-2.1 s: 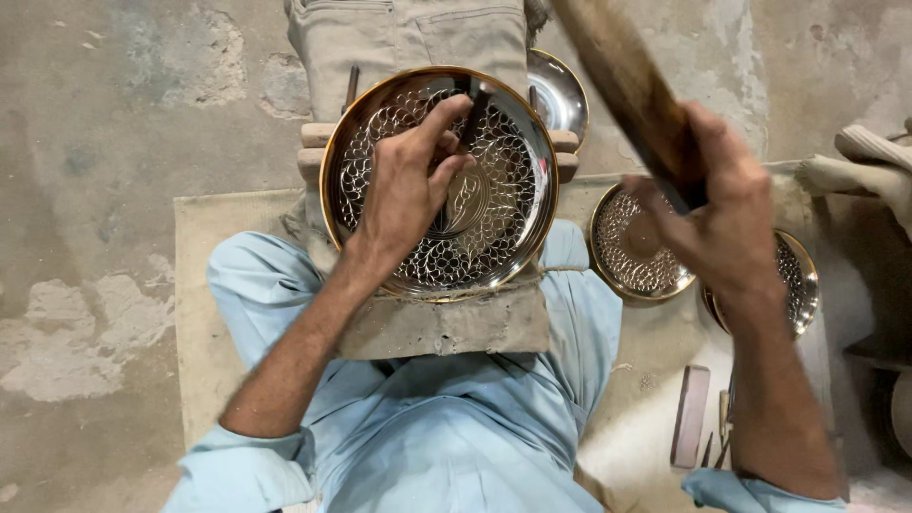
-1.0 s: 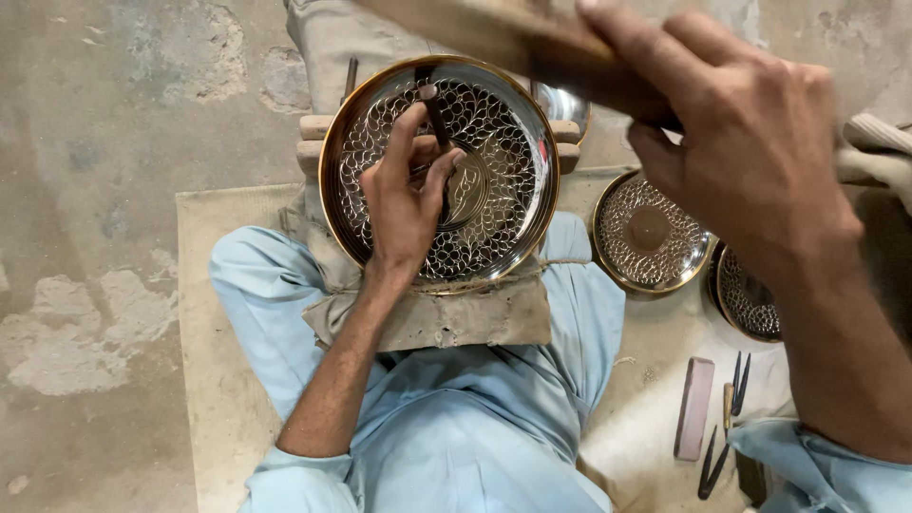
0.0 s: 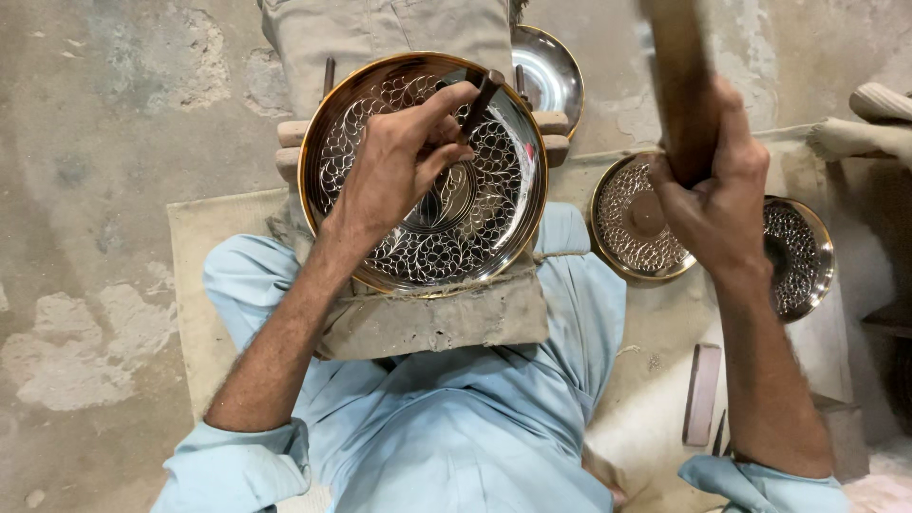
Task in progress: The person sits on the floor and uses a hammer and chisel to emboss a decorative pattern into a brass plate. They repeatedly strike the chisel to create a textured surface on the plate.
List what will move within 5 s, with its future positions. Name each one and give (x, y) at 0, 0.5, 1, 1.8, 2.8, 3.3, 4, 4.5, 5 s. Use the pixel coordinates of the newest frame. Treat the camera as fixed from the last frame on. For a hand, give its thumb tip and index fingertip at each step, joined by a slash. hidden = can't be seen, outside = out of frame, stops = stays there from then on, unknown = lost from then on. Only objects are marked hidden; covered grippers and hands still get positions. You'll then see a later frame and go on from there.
wooden mallet stick: (684, 78) (687, 84) (664, 158) (624, 175) (599, 96) (614, 102) (601, 152) (598, 205) (600, 242)
dark metal chisel: (476, 111) (494, 121) (514, 143) (484, 107) (490, 112) (500, 121) (520, 148) (531, 183) (528, 212)
left hand: (466, 147)/(473, 93) (476, 156)/(495, 98) (481, 165)/(524, 120) (473, 140)/(481, 90) (474, 145)/(488, 96) (478, 159)/(498, 106) (489, 172)/(526, 124) (493, 194)/(542, 164) (486, 195)/(546, 199)
right hand: (656, 154)/(681, 82) (642, 174)/(660, 119) (606, 223)/(625, 188) (597, 250)/(634, 208) (658, 145)/(662, 89) (661, 170)/(674, 113) (637, 220)/(651, 184) (597, 262)/(620, 237) (585, 268)/(600, 258)

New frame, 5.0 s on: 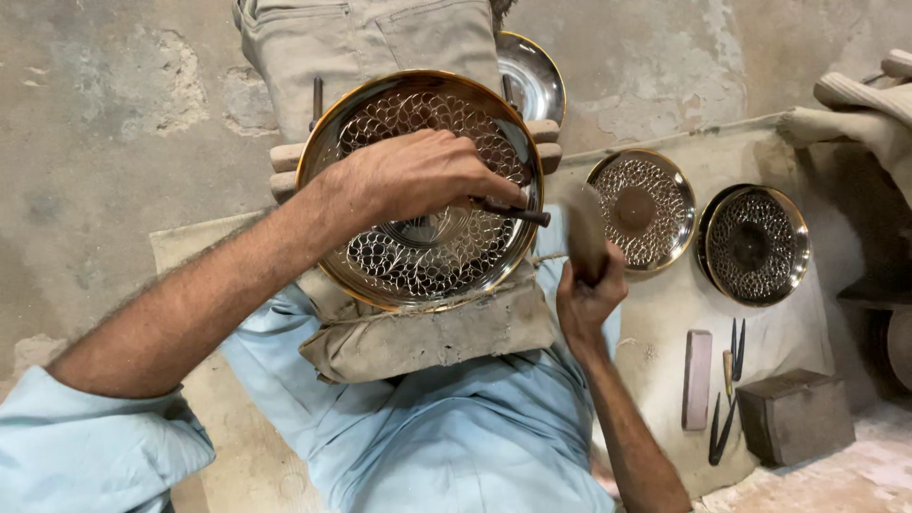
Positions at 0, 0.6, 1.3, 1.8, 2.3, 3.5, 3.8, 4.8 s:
wooden mallet stick: (584, 235) (624, 211) (646, 258) (637, 286) (603, 221) (587, 112) (572, 123) (569, 179)
dark metal chisel: (510, 211) (514, 181) (512, 213) (511, 220) (498, 170) (466, 122) (468, 133) (491, 156)
left hand: (467, 197)/(526, 197) (485, 193)/(547, 159) (478, 208)/(535, 201) (471, 204)/(530, 204) (464, 177)/(513, 147) (448, 158)/(464, 100) (451, 161)/(473, 100) (455, 182)/(494, 143)
right hand: (572, 262)/(585, 251) (577, 252)/(597, 240) (569, 257)/(590, 250) (564, 267)/(576, 256) (580, 251)/(592, 225) (610, 185)/(633, 107) (630, 174)/(641, 117) (594, 230)/(605, 180)

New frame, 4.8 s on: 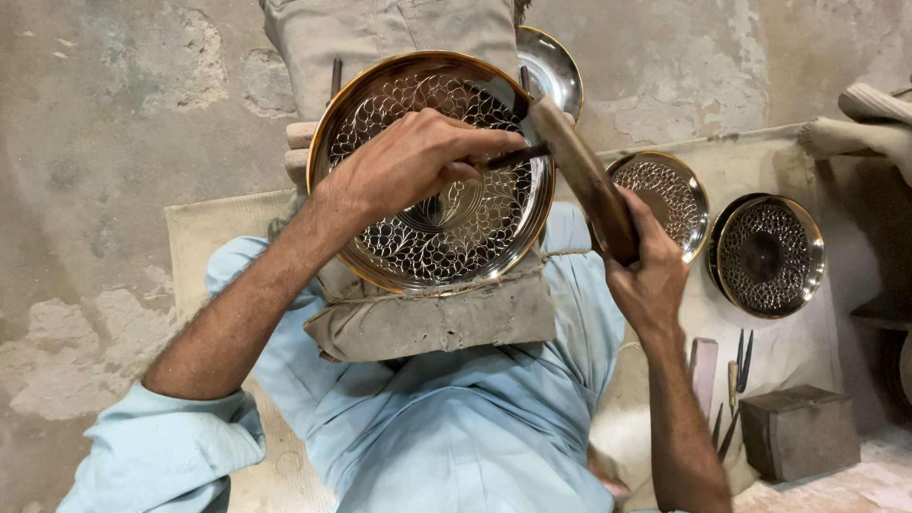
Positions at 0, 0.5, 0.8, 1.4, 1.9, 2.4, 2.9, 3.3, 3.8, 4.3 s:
wooden mallet stick: (589, 185) (595, 172) (614, 140) (630, 87) (593, 154) (684, 130) (639, 217) (637, 279) (590, 250) (615, 220)
dark metal chisel: (513, 158) (507, 146) (499, 140) (457, 122) (478, 132) (495, 144) (519, 175) (516, 212) (521, 211) (485, 122)
left hand: (476, 181)/(517, 145) (473, 175)/(511, 129) (468, 167)/(496, 120) (458, 158)/(454, 106) (458, 158)/(477, 116) (474, 177)/(497, 124) (486, 187)/(531, 158) (477, 183)/(535, 194) (474, 180)/(540, 193) (467, 155)/(483, 106)
right hand: (610, 238)/(625, 188) (628, 225)/(646, 174) (631, 200)/(656, 148) (641, 164)/(644, 92) (621, 205)/(644, 152) (622, 221)/(646, 180) (588, 256)/(610, 232) (577, 267)/(603, 257) (575, 267)/(599, 248) (567, 263)/(580, 249)

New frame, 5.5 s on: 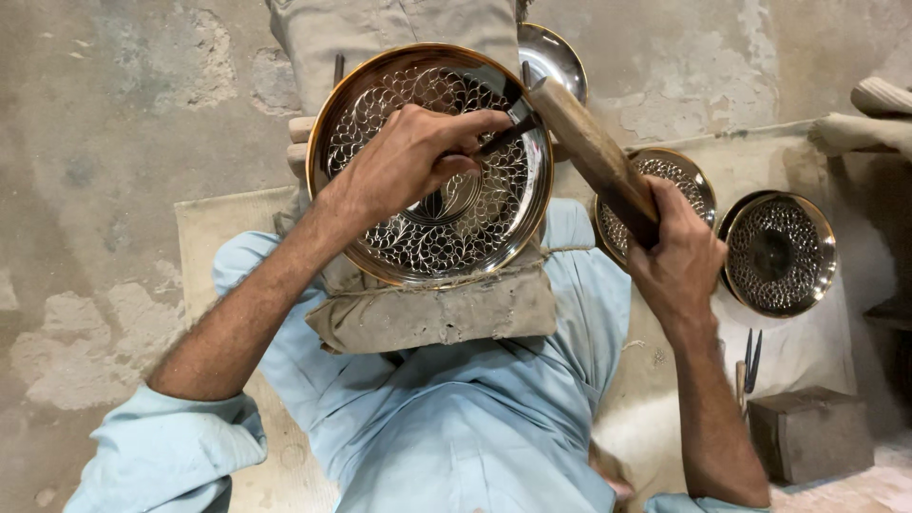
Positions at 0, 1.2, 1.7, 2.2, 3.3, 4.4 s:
wooden mallet stick: (601, 164) (642, 143) (652, 105) (623, 103) (609, 128) (601, 72)
dark metal chisel: (502, 138) (486, 132) (477, 132) (474, 134) (456, 130) (421, 133)
left hand: (479, 167)/(510, 118) (470, 163)/(488, 111) (463, 155)/(478, 113) (461, 159)/(473, 115) (456, 161)/(451, 112) (443, 141)/(409, 108)
right hand: (630, 219)/(644, 179) (626, 211)/(673, 143) (639, 189)/(678, 100) (649, 167)/(664, 91) (671, 158)/(639, 82) (647, 67)/(579, 32)

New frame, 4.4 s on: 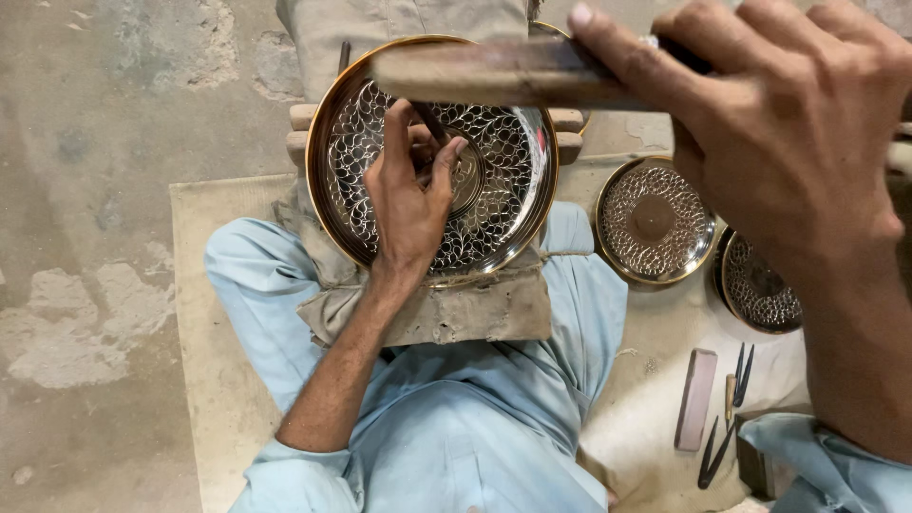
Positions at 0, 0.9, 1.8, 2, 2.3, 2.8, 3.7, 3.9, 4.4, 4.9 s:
wooden mallet stick: (627, 74) (646, 89) (657, 109) (653, 110) (661, 139) (630, 187) (654, 252) (622, 251) (661, 253) (645, 221)
dark metal chisel: (433, 127) (446, 117) (486, 109) (495, 113) (504, 118) (524, 129) (543, 180) (541, 186) (499, 92) (385, 106)
left hand: (455, 136)/(423, 101) (461, 134)/(441, 98) (478, 142)/(485, 91) (480, 144)/(495, 96) (481, 152)/(505, 104) (492, 162)/(535, 105) (499, 166)/(551, 163) (503, 163)/(556, 168) (484, 124)/(512, 73) (406, 138)/(372, 81)
right hand: (674, 71)/(608, 32) (695, 97)/(642, 40) (695, 156)/(678, 68) (656, 201)/(677, 96) (643, 219)/(695, 145) (639, 240)/(673, 175) (602, 278)/(656, 250) (595, 284)/(637, 259) (603, 286)/(641, 268) (605, 271)/(628, 251)

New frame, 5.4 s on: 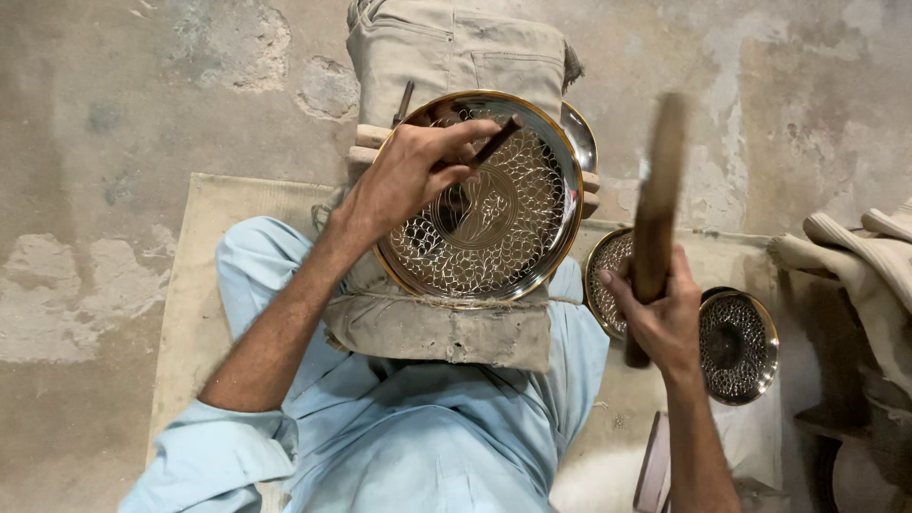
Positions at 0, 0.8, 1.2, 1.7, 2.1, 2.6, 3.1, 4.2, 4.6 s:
wooden mallet stick: (654, 228) (609, 159) (628, 113) (621, 142) (639, 114) (629, 124) (631, 133) (664, 128) (605, 169)
dark metal chisel: (492, 145) (495, 146) (476, 134) (470, 137) (478, 138) (490, 132) (496, 133) (498, 143) (512, 159)
left hand: (471, 174)/(496, 127) (472, 178)/(495, 124) (468, 159)/(473, 117) (468, 161)/(470, 120) (469, 168)/(474, 124) (480, 162)/(490, 111) (483, 164)/(496, 114) (483, 170)/(503, 124) (483, 186)/(514, 139)
right hand: (607, 276)/(638, 241) (657, 217)/(663, 141) (658, 182)/(647, 109) (664, 162)/(630, 84) (670, 189)/(652, 121) (682, 201)/(677, 120) (666, 185)/(659, 108) (648, 194)/(670, 135) (644, 230)/(656, 184)

